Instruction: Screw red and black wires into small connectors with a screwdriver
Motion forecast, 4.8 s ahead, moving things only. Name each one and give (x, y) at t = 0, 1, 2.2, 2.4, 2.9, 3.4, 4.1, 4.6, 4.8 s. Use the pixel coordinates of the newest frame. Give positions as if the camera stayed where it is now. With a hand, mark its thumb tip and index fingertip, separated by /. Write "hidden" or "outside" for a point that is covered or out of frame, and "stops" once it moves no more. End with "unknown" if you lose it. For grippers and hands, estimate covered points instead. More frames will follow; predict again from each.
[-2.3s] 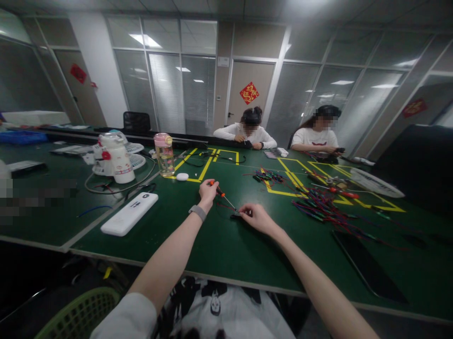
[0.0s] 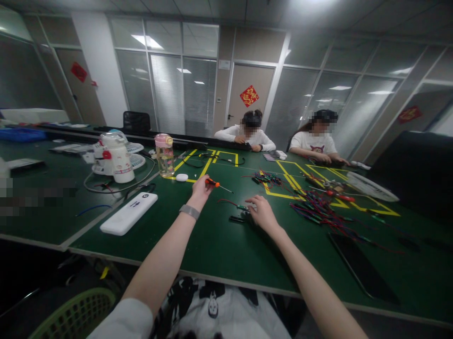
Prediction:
orange and black screwdriver: (217, 185) (219, 191) (228, 195) (229, 197) (227, 197) (226, 195) (228, 180) (251, 196) (256, 196)
small connector with red and black wires: (242, 208) (238, 212) (253, 180) (254, 179) hidden hidden hidden hidden hidden
small connector with red and black wires: hidden hidden hidden hidden hidden (302, 216) (230, 217) (236, 219) (236, 219)
left hand: (208, 176)/(207, 176) (223, 164)/(223, 176) (239, 171)/(237, 180) (243, 174)/(239, 182) (235, 170)/(234, 179) (232, 171)/(233, 179) (229, 169)/(231, 172) (253, 195)/(263, 186) (254, 194)/(261, 183)
right hand: (249, 206)/(244, 204) (239, 218)/(235, 214) (253, 183)/(252, 183) (254, 181)/(254, 182) (284, 181)/(284, 182) (307, 217)/(300, 218) (238, 192)/(233, 192) (249, 188)/(245, 187) (246, 190)/(250, 191)

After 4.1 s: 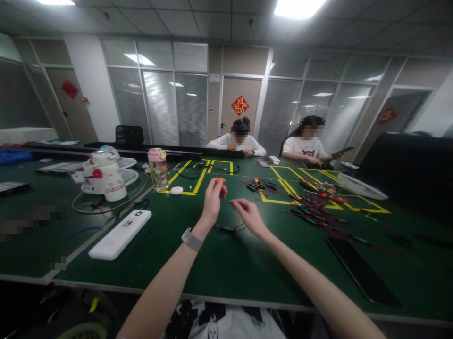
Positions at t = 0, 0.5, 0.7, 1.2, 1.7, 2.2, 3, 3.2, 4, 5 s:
orange and black screwdriver: (222, 191) (247, 206) (251, 205) (247, 220) (259, 209) (262, 206) (256, 211) (254, 213) (252, 212) (238, 202)
left hand: (223, 180)/(226, 183) (248, 205)/(258, 195) (249, 204)/(255, 192) (229, 232)/(230, 226) (235, 230)/(233, 226) (214, 188)/(223, 197) (235, 221)/(236, 216) (234, 230)/(236, 223) (233, 228)/(235, 225) (233, 228)/(234, 226)
right hand: (233, 202)/(229, 203) (244, 198)/(241, 197) (241, 200)/(245, 201) (242, 209)/(248, 221) (264, 200)/(259, 210) (272, 192)/(266, 202) (262, 195)/(258, 207) (259, 196)/(255, 207) (256, 196)/(253, 208) (234, 183)/(238, 200)

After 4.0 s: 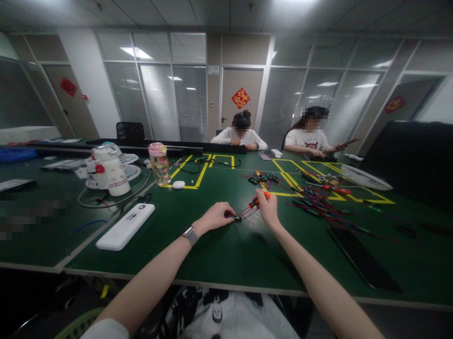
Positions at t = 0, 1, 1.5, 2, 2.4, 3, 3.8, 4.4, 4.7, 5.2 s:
orange and black screwdriver: (253, 204) (240, 194) (241, 198) (233, 196) (241, 197) (240, 199) (237, 200) (238, 199) stops
right hand: (257, 188)/(254, 201) (236, 175)/(239, 193) (242, 179)/(245, 191) (228, 181)/(228, 182) (242, 186)/(239, 179) (240, 192)/(241, 184) (240, 188)/(235, 186) (243, 186)/(239, 186) (240, 188)/(237, 186) (243, 181)/(238, 183)

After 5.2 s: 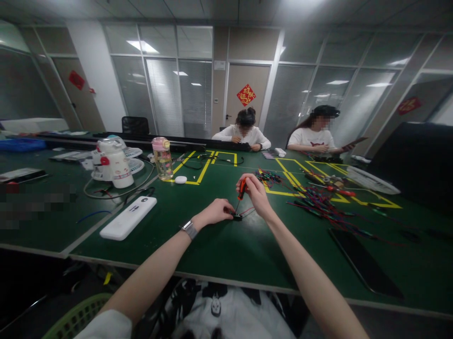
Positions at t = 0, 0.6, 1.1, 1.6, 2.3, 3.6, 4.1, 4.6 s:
right hand: (245, 179)/(240, 180) (250, 177)/(246, 179) (251, 179)/(250, 176) (252, 180)/(250, 176) (251, 180)/(248, 176) (249, 182)/(244, 179) stops

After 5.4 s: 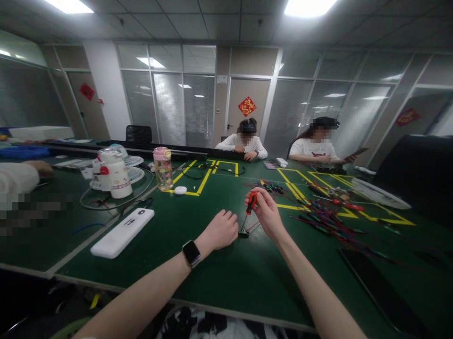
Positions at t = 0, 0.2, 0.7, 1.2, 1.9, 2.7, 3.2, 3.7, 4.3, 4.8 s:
right hand: (257, 194)/(253, 192) (257, 194)/(254, 193) (257, 194)/(252, 192) (257, 195)/(252, 190) (254, 196)/(248, 192) (249, 201)/(249, 195) (254, 197)/(250, 192) stops

